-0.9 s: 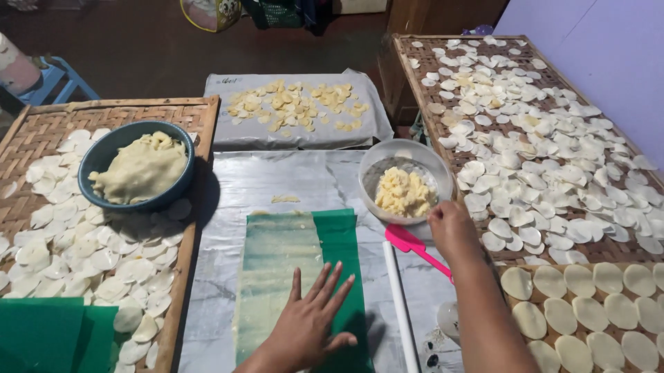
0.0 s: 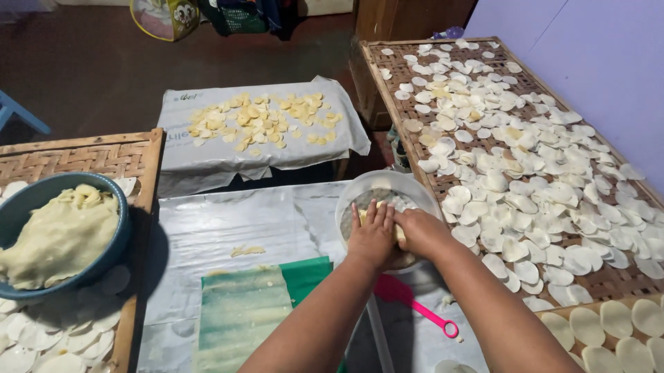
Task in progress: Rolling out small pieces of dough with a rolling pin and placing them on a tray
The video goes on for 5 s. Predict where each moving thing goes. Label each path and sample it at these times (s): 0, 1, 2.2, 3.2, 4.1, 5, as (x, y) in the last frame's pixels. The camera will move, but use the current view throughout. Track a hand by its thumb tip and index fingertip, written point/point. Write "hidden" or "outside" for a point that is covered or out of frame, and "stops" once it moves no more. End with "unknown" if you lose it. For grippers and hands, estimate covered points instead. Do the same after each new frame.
white rolling pin: (380, 337) (380, 337) (380, 337) (380, 337) (341, 351) (324, 329)
small piece of dough: hidden (419, 242) outside hidden outside outside
left hand: (392, 237)/(391, 206) (394, 236)/(390, 204) outside/(355, 366) outside/(281, 369) (259, 370)/(240, 332) (257, 340)/(237, 308)
right hand: (403, 246)/(399, 223) (427, 251)/(415, 232) outside/(381, 338) outside outside (314, 346)/(335, 309)

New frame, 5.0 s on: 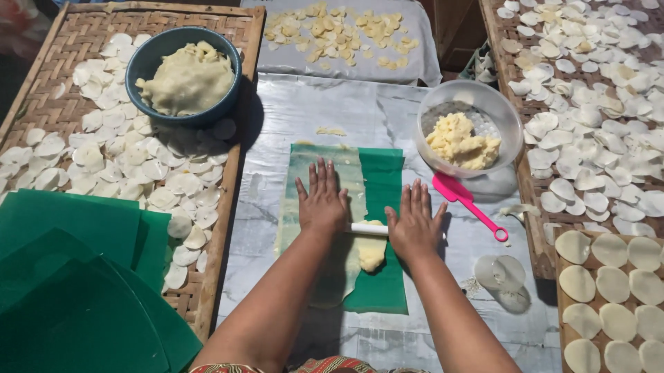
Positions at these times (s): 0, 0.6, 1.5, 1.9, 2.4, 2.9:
white rolling pin: (370, 229) (369, 228) (373, 252) (369, 245) (371, 257) (369, 232)
left hand: (346, 189)/(331, 163) (344, 185)/(328, 160) (342, 217)/(331, 187) (340, 204)/(323, 179) (340, 235)/(325, 207) (337, 192)/(321, 165)
right hand: (387, 210)/(408, 189) (387, 208)/(402, 184) (396, 262)/(399, 249) (387, 234)/(400, 210) (389, 261)/(406, 231) (391, 209)/(406, 184)

